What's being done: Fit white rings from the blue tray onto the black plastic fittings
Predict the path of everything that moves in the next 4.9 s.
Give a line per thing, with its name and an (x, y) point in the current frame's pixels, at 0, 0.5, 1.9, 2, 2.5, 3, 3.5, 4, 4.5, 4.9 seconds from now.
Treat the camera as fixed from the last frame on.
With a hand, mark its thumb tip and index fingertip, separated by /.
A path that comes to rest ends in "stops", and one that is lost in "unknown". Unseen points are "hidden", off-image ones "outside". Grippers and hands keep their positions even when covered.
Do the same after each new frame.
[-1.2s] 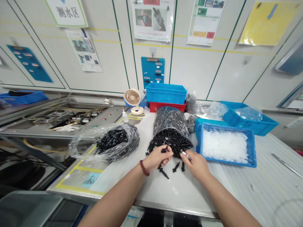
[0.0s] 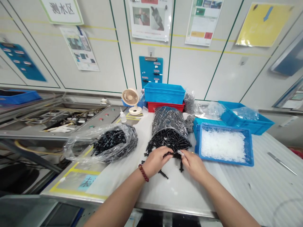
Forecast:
small silver metal tool: (181, 153) (178, 158) (176, 162) (176, 161) (177, 161) (177, 161) (177, 161) (177, 161) (177, 161) (179, 163)
left hand: (171, 156)/(174, 154) (170, 156)/(174, 155) (173, 161)/(175, 160) (172, 160)/(175, 159) (172, 160)/(174, 159) (171, 160)/(173, 159) (171, 160)/(174, 159) (171, 160)/(173, 159) stops
right hand: (182, 156)/(178, 154) (181, 160)/(175, 156) (179, 163)/(177, 166) (179, 163)/(176, 165) (180, 164)/(175, 165) (180, 164)/(175, 164) (180, 164)/(174, 164) (180, 164)/(173, 163) (179, 162)/(176, 165) (177, 163)/(180, 168)

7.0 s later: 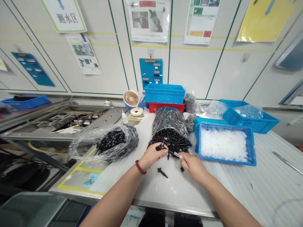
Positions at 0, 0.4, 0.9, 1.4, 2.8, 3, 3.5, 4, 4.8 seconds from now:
handful of black plastic fittings: (160, 148) (163, 152) (163, 152) stops
left hand: (168, 150)/(167, 149) (170, 155)/(170, 155) (170, 156)/(170, 156) (171, 158)/(173, 157) (171, 154)/(172, 156) (171, 154)/(173, 156) stops
right hand: (181, 159)/(178, 159) (181, 160)/(178, 162) (181, 161)/(179, 163) (180, 161)/(180, 165) (180, 161)/(179, 165) (179, 161)/(179, 166) stops

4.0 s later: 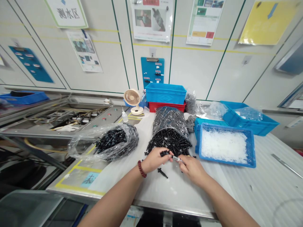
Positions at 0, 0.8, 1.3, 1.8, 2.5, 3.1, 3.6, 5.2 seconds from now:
small silver metal tool: (176, 158) (178, 160) (178, 160) (178, 160) (178, 160) (179, 160) (180, 161) (182, 155)
handful of black plastic fittings: (164, 153) (165, 154) (165, 154) (165, 153) (165, 154) (166, 155) (167, 157) (97, 139)
left hand: (172, 155)/(173, 158) (172, 156)/(174, 159) (171, 156)/(173, 158) (171, 155)/(172, 157) (171, 155)/(173, 158) (172, 157)/(173, 159) (172, 157)/(174, 158) (99, 121)/(101, 130)
right hand: (180, 162)/(180, 166) (178, 160)/(181, 166) (178, 160)/(181, 166) (178, 160)/(180, 164) (178, 160)/(180, 166) (177, 160)/(181, 167) (177, 159)/(182, 166) (179, 157)/(178, 157)

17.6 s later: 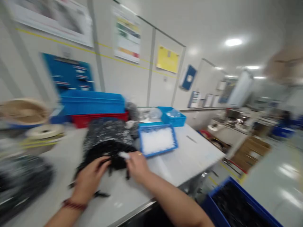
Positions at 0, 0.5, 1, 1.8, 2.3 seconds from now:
small silver metal tool: (124, 155) (118, 155) (126, 157) (125, 167) (124, 169)
black plastic fitting: (107, 161) (99, 160) (101, 162) (113, 168) (113, 171)
left hand: (113, 159)/(113, 156) (100, 160)/(104, 156) (100, 161)/(104, 159) (111, 168)/(115, 168) (114, 174)/(116, 172)
right hand: (125, 161)/(122, 159) (118, 156)/(121, 162) (125, 158)/(125, 163) (125, 167)/(129, 169) (122, 171)/(127, 172)

